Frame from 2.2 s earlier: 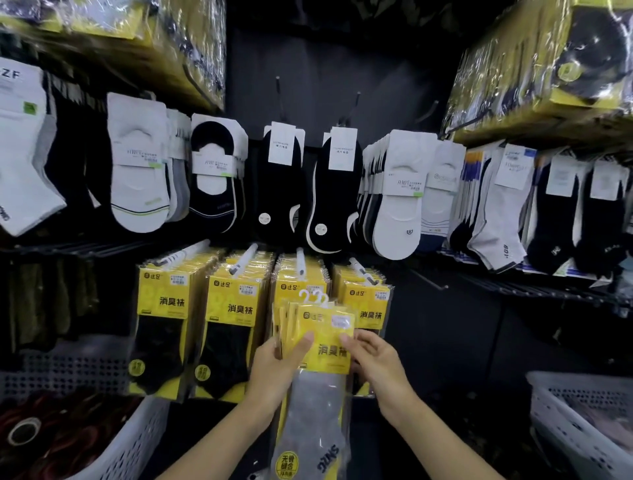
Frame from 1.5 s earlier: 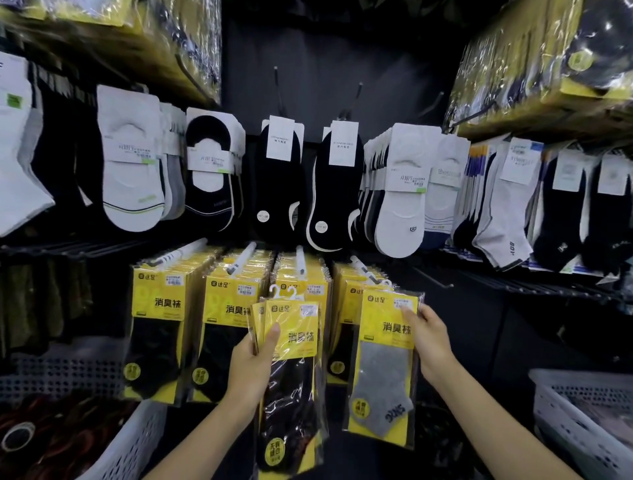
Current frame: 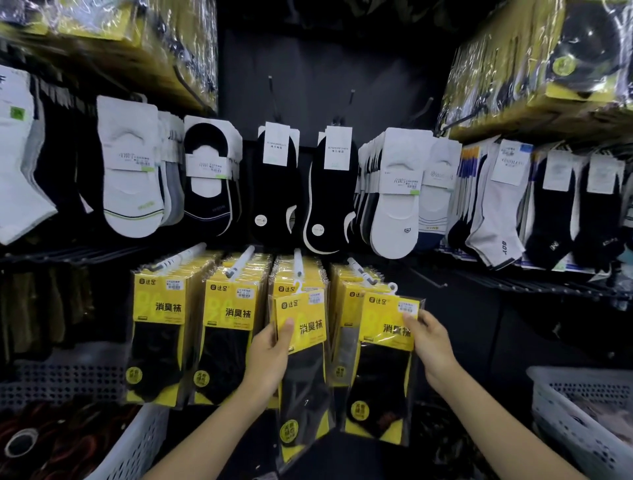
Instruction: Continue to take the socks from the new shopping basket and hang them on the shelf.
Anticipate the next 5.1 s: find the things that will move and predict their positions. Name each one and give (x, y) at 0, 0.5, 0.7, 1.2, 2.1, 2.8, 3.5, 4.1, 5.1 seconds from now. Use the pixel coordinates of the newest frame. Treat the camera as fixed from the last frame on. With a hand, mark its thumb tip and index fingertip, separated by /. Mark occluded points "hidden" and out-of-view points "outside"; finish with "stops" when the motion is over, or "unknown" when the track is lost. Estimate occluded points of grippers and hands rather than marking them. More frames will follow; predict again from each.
black socks with red logo in yellow pack: (384, 366) (364, 350) (362, 343) hidden hidden hidden hidden hidden hidden
charcoal socks in yellow pack: (302, 374) (300, 364) (301, 368) (365, 380) (361, 323) (353, 310) stops
plain black socks in yellow pack: hidden hidden hidden hidden hidden hidden outside outside (289, 476)
left hand: (291, 316)/(300, 317) (287, 314)/(298, 315) (288, 311)/(299, 313) (353, 319)/(361, 319) (356, 313)/(335, 299) (354, 323)/(339, 310) outside outside (266, 471)/(269, 459)
right hand: (404, 313)/(399, 309) (379, 305)/(379, 305) (389, 322)/(397, 326) (372, 322)/(365, 320) (369, 295)/(370, 308) (378, 334)/(384, 331) outside outside outside

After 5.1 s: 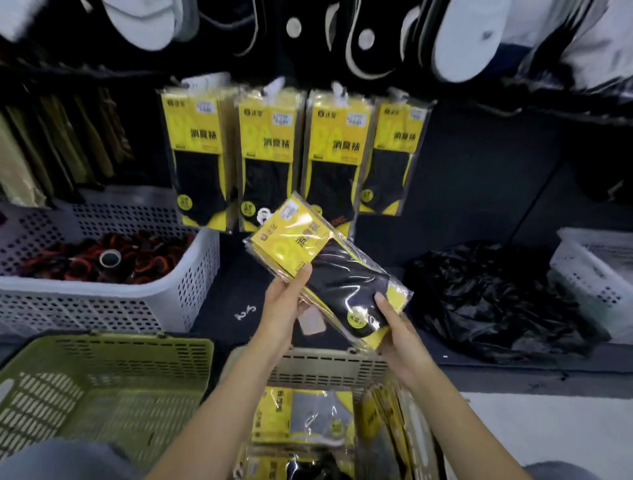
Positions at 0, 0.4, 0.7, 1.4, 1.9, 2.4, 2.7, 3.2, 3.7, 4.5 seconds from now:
plain black socks in yellow pack: (331, 275) (385, 242) (405, 229) (426, 186) (388, 163) (388, 163) (388, 163) (388, 163) hidden hidden
gray socks with dark logo in yellow pack: hidden hidden (354, 211) (328, 182) (334, 195) (385, 209) (428, 210) (417, 189) (424, 128) (424, 128)
white socks with green logo in yellow pack: hidden hidden hidden hidden hidden (340, 200) (329, 186) (331, 181) (362, 207) (426, 184)
left hand: (312, 269)/(313, 264) (377, 220)/(363, 204) (373, 168)/(370, 176) (314, 118)/(313, 133) (322, 129)/(322, 139) (352, 131)/(360, 145) (317, 112)/(309, 150) (319, 110)/(321, 135) (365, 141)/(359, 140) (331, 128)/(331, 131)
right hand: (370, 298)/(363, 295) (408, 201)/(407, 199) (434, 175)/(423, 165) (442, 136)/(431, 137) (429, 153)/(424, 160) (412, 153)/(410, 169) (458, 160)/(451, 161) (433, 141)/(431, 142) (425, 145)/(410, 157) (448, 122)/(446, 119)

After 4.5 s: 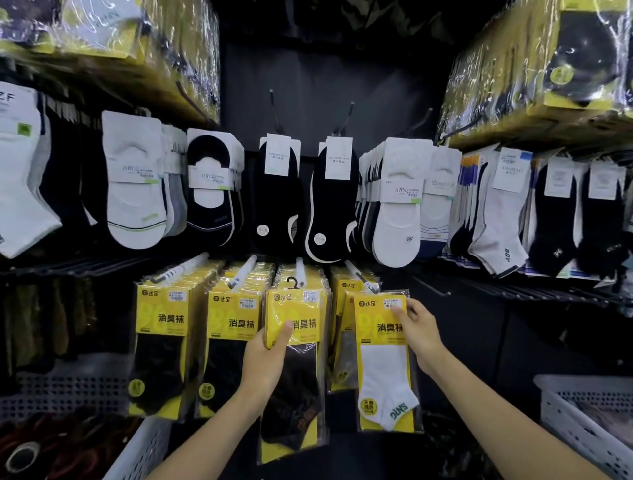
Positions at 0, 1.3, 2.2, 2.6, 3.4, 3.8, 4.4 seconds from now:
white socks with green logo in yellow pack: (386, 361) (349, 309) hidden hidden hidden hidden hidden
black socks with red logo in yellow pack: (295, 374) (386, 370) (365, 340) (363, 354) stops
left hand: (291, 318)/(290, 321) (373, 334)/(359, 320) (360, 325)/(334, 309) outside/(296, 442) outside outside outside
right hand: (393, 303)/(391, 301) (401, 322)/(400, 323) (379, 320)/(384, 323) (362, 474)/(365, 462) outside outside outside

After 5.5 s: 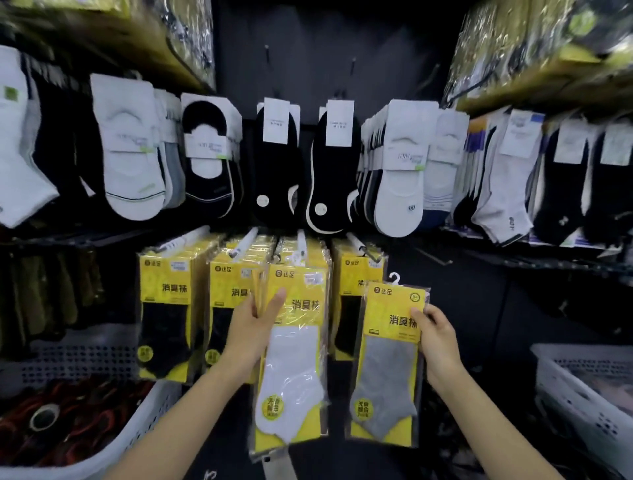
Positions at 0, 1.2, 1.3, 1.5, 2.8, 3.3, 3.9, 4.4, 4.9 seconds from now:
plain gray socks in yellow pack: (389, 362) (368, 283) (368, 283) (368, 283) hidden hidden hidden hidden hidden
plain white socks in yellow pack: (293, 358) (319, 377) (326, 374) (359, 370) (371, 289) (371, 289) hidden hidden hidden
white socks with green logo in yellow pack: hidden hidden hidden (299, 367) (314, 395) (378, 323) (371, 291) stops
plain black socks in yellow pack: hidden hidden hidden hidden (292, 407) (301, 367) (309, 362) (355, 376) (400, 343)
white socks with green logo in yellow pack: hidden hidden hidden hidden hidden hidden hidden (312, 380) (306, 367)
left hand: (285, 287)/(281, 295) (321, 319)/(308, 308) (317, 313)/(313, 308) (302, 302)/(303, 321) (324, 310)/(319, 303) (292, 296)/(299, 301) (299, 291)/(304, 297) (329, 304)/(337, 309) (296, 296)/(311, 309)
right hand: (413, 308)/(408, 308) (340, 316)/(339, 311) (349, 314)/(345, 307) (385, 307)/(376, 306) (350, 319)/(348, 325) (399, 281)/(397, 282) (393, 299)/(402, 302) (371, 322)/(368, 329) (416, 293)/(417, 293)

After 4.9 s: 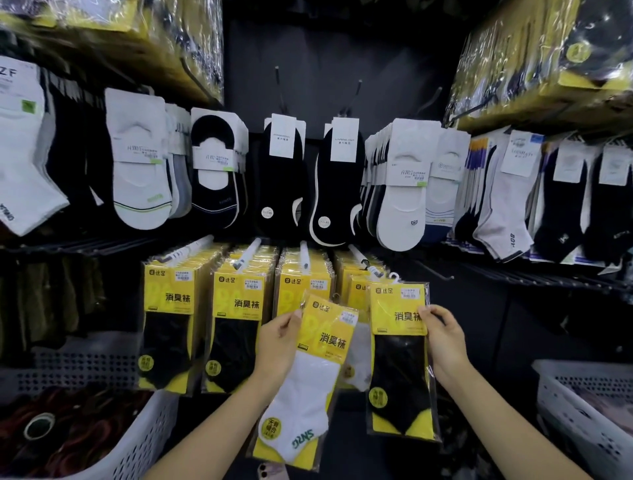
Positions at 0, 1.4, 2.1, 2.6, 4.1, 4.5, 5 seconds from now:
white socks with green logo in yellow pack: (307, 381) (379, 343) (371, 328) (360, 344) stops
black socks with red logo in yellow pack: hidden hidden hidden outside outside outside (307, 401)
left hand: (299, 309)/(313, 322) (356, 308)/(351, 297) (360, 317)/(342, 303) outside outside outside (301, 395)/(299, 382)
right hand: (417, 308)/(419, 308) (387, 291)/(384, 290) (383, 306)/(386, 308) outside outside outside (358, 436)/(360, 418)

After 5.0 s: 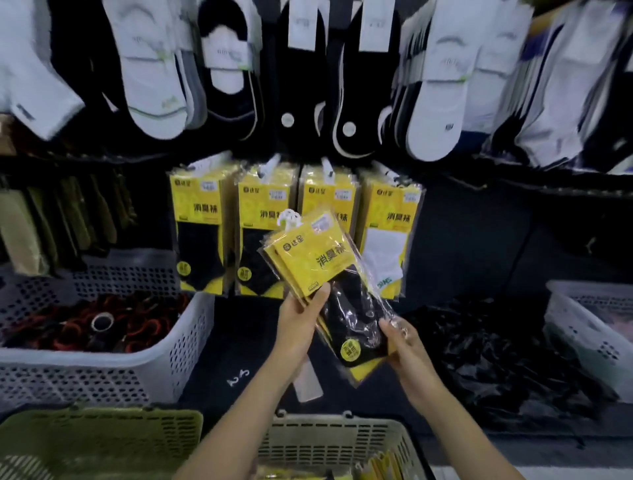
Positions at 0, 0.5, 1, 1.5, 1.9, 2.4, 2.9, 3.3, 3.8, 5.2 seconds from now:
black socks with red logo in yellow pack: (334, 292) (410, 276) (478, 276) (469, 261) (454, 232) (454, 232) (454, 232) hidden hidden hidden
black socks with red logo in yellow pack: hidden (390, 264) (431, 231) (433, 218) (436, 233) (467, 247) (501, 248) (484, 242) (498, 196) (498, 196)
black socks with olive logo in yellow pack: hidden hidden hidden hidden hidden (398, 210) (390, 251) (394, 247) (406, 266) (420, 292)
socks in yellow pack: hidden hidden hidden hidden hidden hidden hidden hidden (389, 192) (395, 207)
left hand: (329, 288)/(326, 279) (403, 256)/(383, 241) (384, 215)/(381, 217) (384, 210)/(380, 205) (393, 217)/(394, 227) (419, 222)/(413, 226) (385, 206)/(385, 222) (388, 204)/(387, 216) (411, 217)/(403, 220) (410, 224)/(403, 216)
right hand: (380, 323)/(380, 312) (422, 228)/(422, 219) (506, 232)/(495, 235) (481, 216)/(476, 221) (482, 224)/(476, 224) (458, 216)/(453, 208) (509, 214)/(503, 210) (484, 209)/(478, 211) (464, 212)/(457, 215) (472, 213)/(461, 211)

